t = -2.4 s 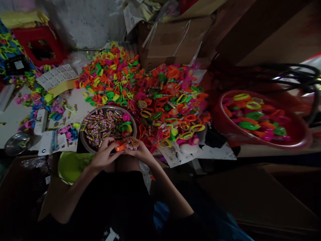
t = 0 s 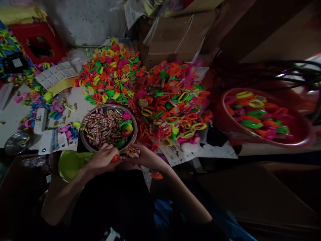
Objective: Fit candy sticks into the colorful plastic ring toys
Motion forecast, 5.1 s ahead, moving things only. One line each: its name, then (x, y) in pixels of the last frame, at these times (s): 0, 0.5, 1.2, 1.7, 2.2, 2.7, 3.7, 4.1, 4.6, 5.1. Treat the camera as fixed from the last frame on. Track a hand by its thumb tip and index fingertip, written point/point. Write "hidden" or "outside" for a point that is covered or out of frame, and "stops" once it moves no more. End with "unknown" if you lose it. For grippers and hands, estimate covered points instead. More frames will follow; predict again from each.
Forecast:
handful of candy sticks: (133, 153) (184, 127) (134, 144) (130, 150) (129, 157) (130, 162) (146, 137) (138, 145) (132, 152) (130, 157)
green ring toy: (120, 143) (122, 142) (119, 145) (117, 147) (118, 151) (120, 157) hidden hidden hidden hidden
green ring toy: (123, 125) (123, 125) (123, 125) (123, 125) (123, 125) (123, 125) (124, 131) (122, 140) (122, 146) (132, 140)
left hand: (123, 161)/(117, 158) (119, 145)/(118, 143) (126, 148)/(122, 144) (123, 150)/(122, 143) (122, 152)/(122, 149) (123, 162)/(122, 159) (128, 134)/(127, 130) (127, 145)/(123, 141) (125, 147)/(123, 143) (123, 152)/(122, 151)
right hand: (125, 160)/(124, 153) (172, 125)/(175, 124) (131, 147)/(131, 144) (130, 150)/(126, 146) (130, 155)/(126, 153) (130, 164)/(127, 163) (140, 139)/(139, 136) (133, 146)/(128, 139) (133, 153)/(128, 149) (130, 159)/(126, 154)

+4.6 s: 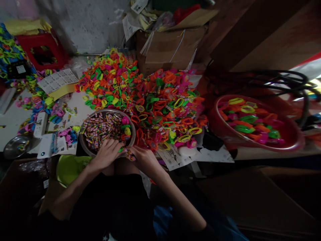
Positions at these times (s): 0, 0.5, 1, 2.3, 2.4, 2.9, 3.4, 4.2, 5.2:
handful of candy sticks: (130, 155) (128, 161) (154, 144) (137, 151) (136, 151) (133, 156) (130, 162) (159, 137) (139, 150)
green ring toy: (121, 150) (130, 144) (138, 139) hidden hidden hidden hidden hidden hidden
green ring toy: (126, 127) (126, 127) (126, 127) (118, 143) (118, 144) (118, 148) hidden hidden hidden
yellow ring toy: (127, 131) (127, 131) (127, 131) (127, 131) (127, 131) (127, 131) (127, 131) (126, 132) (127, 146)
left hand: (123, 150)/(121, 146) (122, 156)/(121, 155) (122, 134)/(123, 129) (122, 145)/(120, 141) (123, 147)/(120, 143) (122, 150)/(119, 145) (119, 154)/(120, 152) (129, 135)/(125, 133) (129, 150)/(131, 145)
right hand: (131, 157)/(126, 153) (129, 163)/(124, 158) (151, 145)/(148, 142) (129, 150)/(126, 142) (129, 152)/(125, 143) (131, 155)/(123, 147) (129, 164)/(122, 159) (155, 137)/(153, 132) (137, 151)/(133, 142)

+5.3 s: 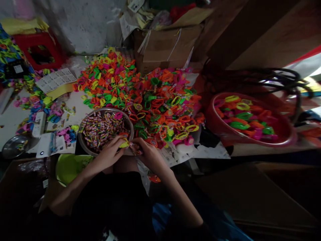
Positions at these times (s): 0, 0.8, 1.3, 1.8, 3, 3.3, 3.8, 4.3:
handful of candy sticks: (135, 148) (130, 156) (129, 158) (128, 158) (137, 151) (158, 126) (142, 140) (131, 142)
yellow ring toy: (124, 144) (120, 151) (120, 153) (119, 153) (127, 152) hidden hidden hidden
orange ring toy: (123, 135) (123, 135) (123, 135) (123, 135) (123, 135) (124, 134) (126, 138) (117, 143)
left hand: (123, 147)/(129, 143) (126, 154)/(124, 147) (123, 153)/(124, 148) (123, 155)/(123, 151) (124, 150)/(125, 145) (127, 138)/(125, 131) (125, 137)/(126, 138) (124, 144)/(120, 145)
right hand: (136, 149)/(130, 142) (134, 153)/(125, 149) (134, 155)/(124, 151) (132, 156)/(124, 155) (140, 153)/(134, 152) (156, 127)/(153, 121) (137, 140)/(135, 137) (127, 144)/(126, 138)

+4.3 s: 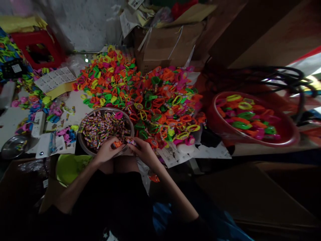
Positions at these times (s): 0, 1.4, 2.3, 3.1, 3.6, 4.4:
handful of candy sticks: (131, 143) (128, 153) (127, 156) (130, 152) (130, 151) (127, 152)
orange ring toy: (117, 144) (116, 150) (116, 154) (117, 155) (113, 149) (113, 155)
left hand: (124, 145)/(120, 146) (122, 155)/(119, 152) (121, 156)/(118, 154) (123, 162)/(122, 151) (120, 151)/(120, 145) (118, 156)/(116, 149)
right hand: (128, 145)/(126, 138) (127, 155)/(122, 151) (127, 159)/(122, 154) (126, 155)/(129, 156) (125, 153)/(125, 154) (122, 155)/(122, 152)

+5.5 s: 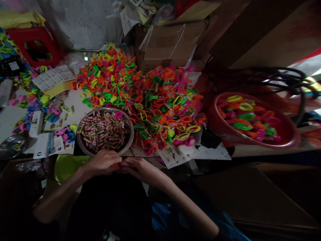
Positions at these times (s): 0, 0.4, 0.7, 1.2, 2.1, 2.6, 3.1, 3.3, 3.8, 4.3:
orange ring toy: (119, 164) (121, 163) (120, 163) (124, 139) hidden hidden hidden hidden hidden hidden
pink ring toy: (118, 115) (118, 115) (118, 115) (118, 115) (117, 134) (115, 149) (116, 152) (119, 155) (115, 154) (122, 172)
left hand: (121, 166)/(118, 165) (122, 163)/(121, 161) (121, 162)/(121, 161) (121, 136)/(125, 133) (123, 135)/(122, 132) (120, 149)/(116, 147) (120, 153)/(117, 148) (121, 154)/(118, 150) (121, 157)/(121, 151) (123, 169)/(125, 171)
right hand: (125, 168)/(126, 169) (126, 166)/(124, 167) (126, 165)/(124, 165) (136, 141)/(132, 142) (129, 137)/(128, 130) (128, 156)/(121, 148) (126, 160)/(120, 152) (125, 161)/(121, 159) (125, 159)/(125, 154) (134, 179)/(131, 176)

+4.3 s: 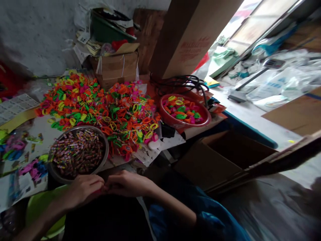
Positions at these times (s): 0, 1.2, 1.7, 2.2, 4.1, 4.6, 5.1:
left hand: (100, 187)/(103, 188) (88, 124)/(89, 119) (88, 121)/(91, 119) (90, 123)/(89, 121) unknown
right hand: (110, 192)/(109, 191) (95, 124)/(96, 125) (98, 125)/(99, 125) (97, 124)/(97, 126) (79, 112)/(79, 117) (76, 115)/(75, 118) (75, 119)/(75, 121)

